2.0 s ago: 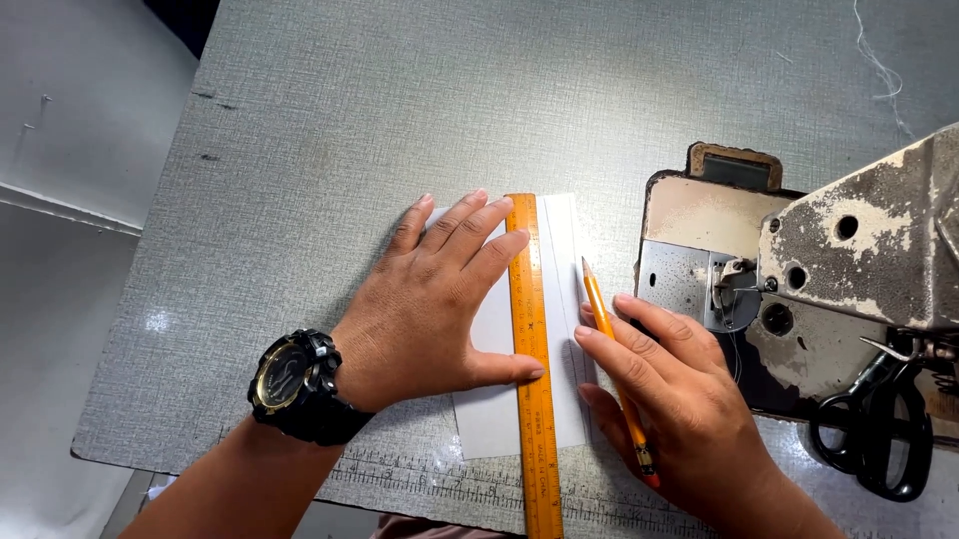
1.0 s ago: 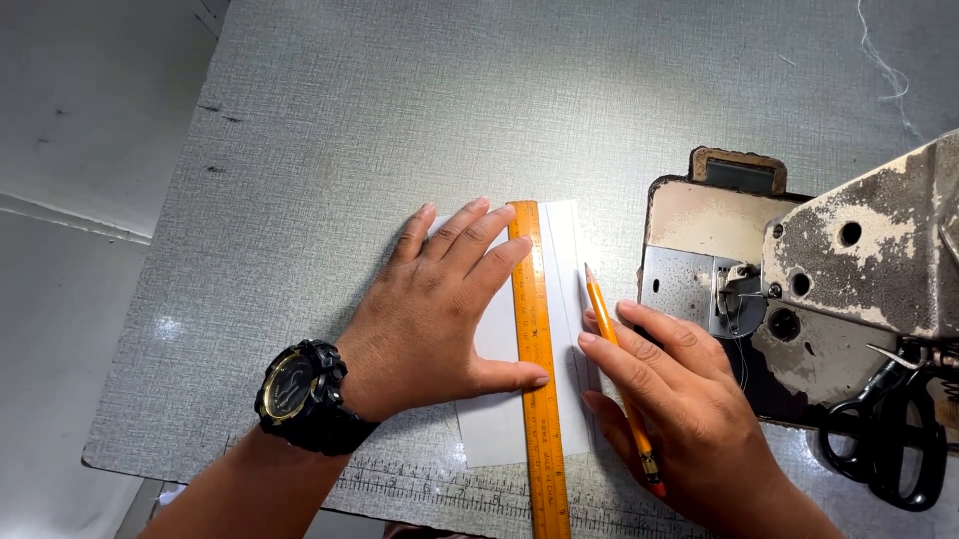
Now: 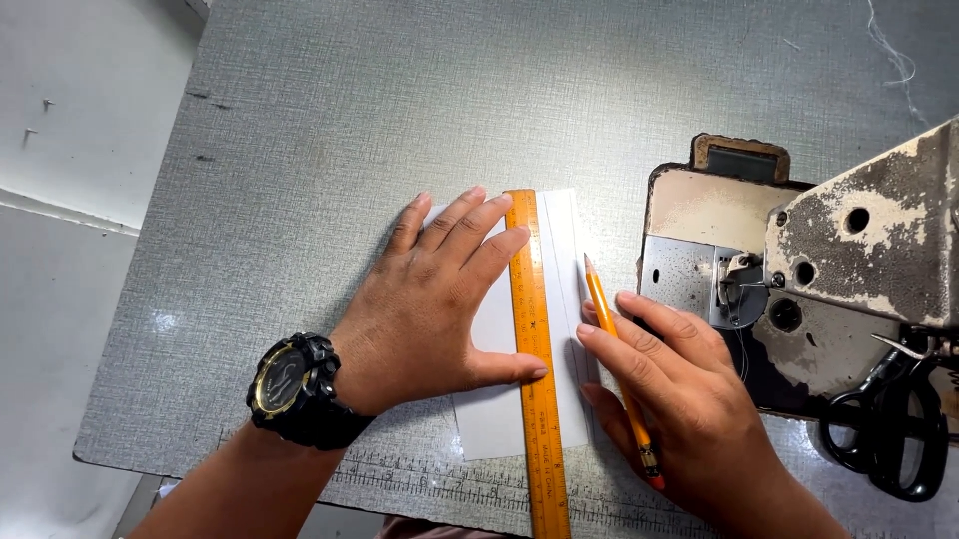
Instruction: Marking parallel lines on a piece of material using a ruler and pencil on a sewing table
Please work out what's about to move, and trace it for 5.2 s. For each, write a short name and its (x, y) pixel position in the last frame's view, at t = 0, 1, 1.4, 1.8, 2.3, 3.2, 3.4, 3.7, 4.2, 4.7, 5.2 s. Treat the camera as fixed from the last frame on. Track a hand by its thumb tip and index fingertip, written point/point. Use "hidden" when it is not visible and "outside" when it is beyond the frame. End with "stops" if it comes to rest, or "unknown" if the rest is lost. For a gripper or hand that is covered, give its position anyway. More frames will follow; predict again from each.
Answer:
orange wooden ruler: (539, 395) (539, 393) (547, 390) (553, 386) (556, 384) (561, 384) (560, 386) (557, 386) (555, 381) (555, 377) (546, 375)
yellow pencil with eraser: (622, 370) (620, 367) (620, 367) (624, 365) (673, 361) (670, 364) (687, 351) (645, 279) (664, 243) (656, 244) (604, 242)
left hand: (539, 378)/(520, 237) (540, 377)/(518, 236) (551, 372)/(519, 233) (554, 365)/(526, 230) (554, 362)/(525, 227) (560, 362)/(525, 227) (559, 362)/(528, 225) (559, 361)/(526, 228) (556, 365)/(526, 228) (553, 361)/(524, 227) (544, 358)/(521, 224)
right hand: (594, 382)/(584, 337) (589, 382)/(582, 335) (591, 380)/(584, 335) (616, 370)/(586, 332) (646, 354)/(630, 312) (640, 359)/(623, 314) (655, 354)/(630, 304) (619, 277)/(607, 236) (642, 225)/(632, 209) (633, 231)/(625, 210) (577, 277)/(574, 217)

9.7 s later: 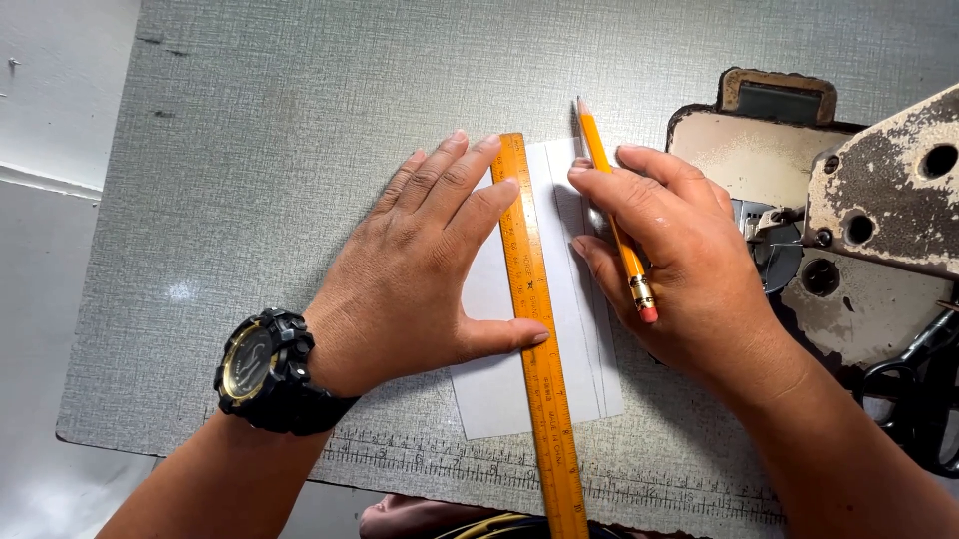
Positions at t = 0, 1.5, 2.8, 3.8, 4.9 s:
orange wooden ruler: (541, 353) (560, 351) stops
yellow pencil with eraser: (614, 207) (614, 208) (614, 208) (614, 209) (636, 214)
left hand: (539, 342)/(510, 195) (557, 331)/(514, 186) stops
right hand: (588, 247)/(579, 181) (587, 248)/(579, 183) (589, 249)/(579, 183) (587, 249)/(579, 183) (607, 224)/(604, 157)

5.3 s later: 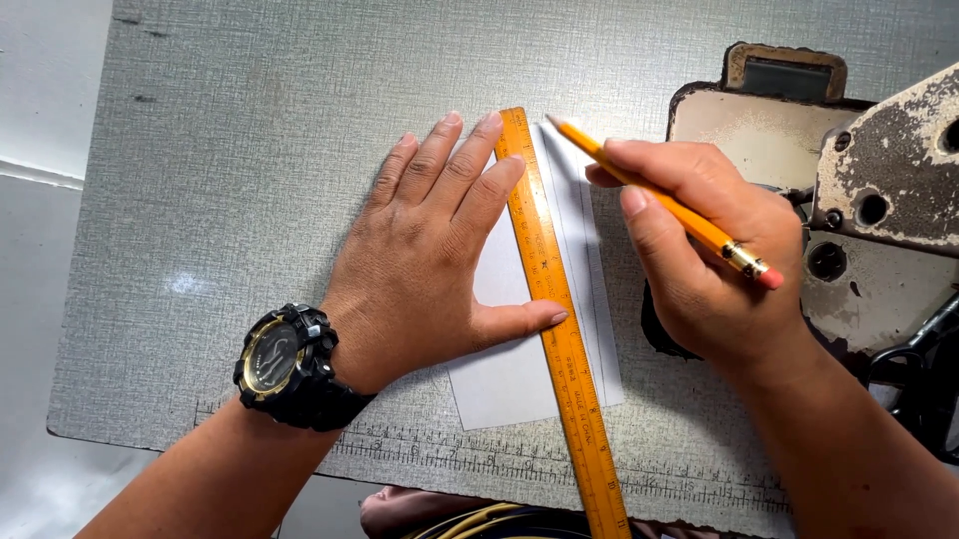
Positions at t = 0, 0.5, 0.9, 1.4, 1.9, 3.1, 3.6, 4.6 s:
orange wooden ruler: (562, 337) (563, 337) (564, 344) (564, 346) (530, 337) stops
yellow pencil with eraser: (659, 199) (633, 206) (691, 361) (638, 261) (607, 223) (637, 217) (630, 214) (661, 235)
left hand: (560, 316)/(514, 166) (562, 317)/(514, 165) (561, 318)/(515, 169) (556, 320)/(514, 166) (530, 321)/(495, 165) stops
right hand: (635, 195)/(610, 153) (608, 204)/(578, 163) (654, 357)/(615, 310) (615, 299)/(593, 234) (585, 260)/(570, 203) (608, 250)/(594, 182) (590, 249)/(589, 186) (631, 234)/(611, 168)

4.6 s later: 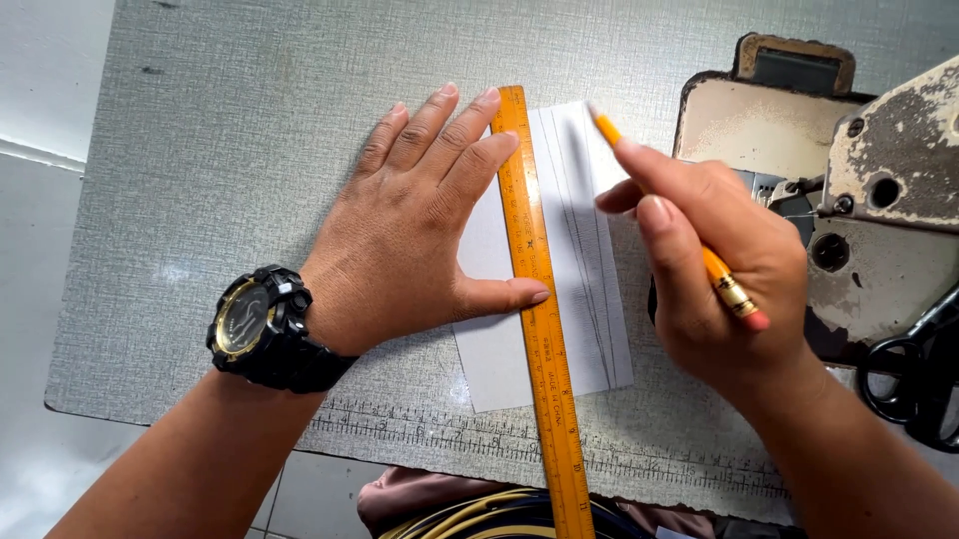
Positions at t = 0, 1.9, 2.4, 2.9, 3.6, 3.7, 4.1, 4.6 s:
orange wooden ruler: (541, 317) hidden (587, 336) (598, 336) stops
yellow pencil with eraser: (674, 214) hidden hidden outside (720, 208) (719, 206) (718, 208) (701, 205)
left hand: (541, 302)/(508, 145) (545, 255)/(536, 150) (583, 309)/(566, 190) (588, 317)/(576, 188) (586, 313)/(581, 183) stops

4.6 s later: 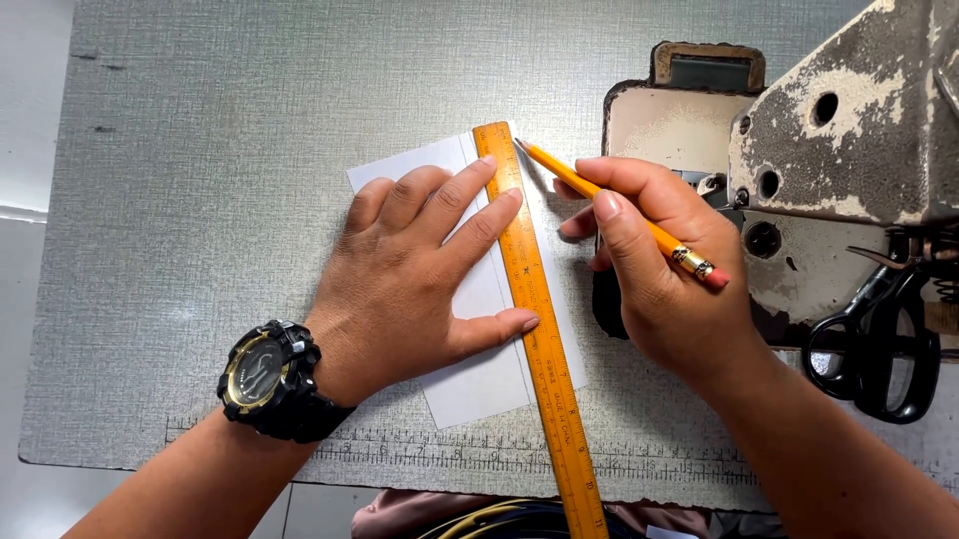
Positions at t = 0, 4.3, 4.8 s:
left hand: (535, 321)/(512, 198) (522, 283)/(496, 194) (520, 286)/(494, 196)

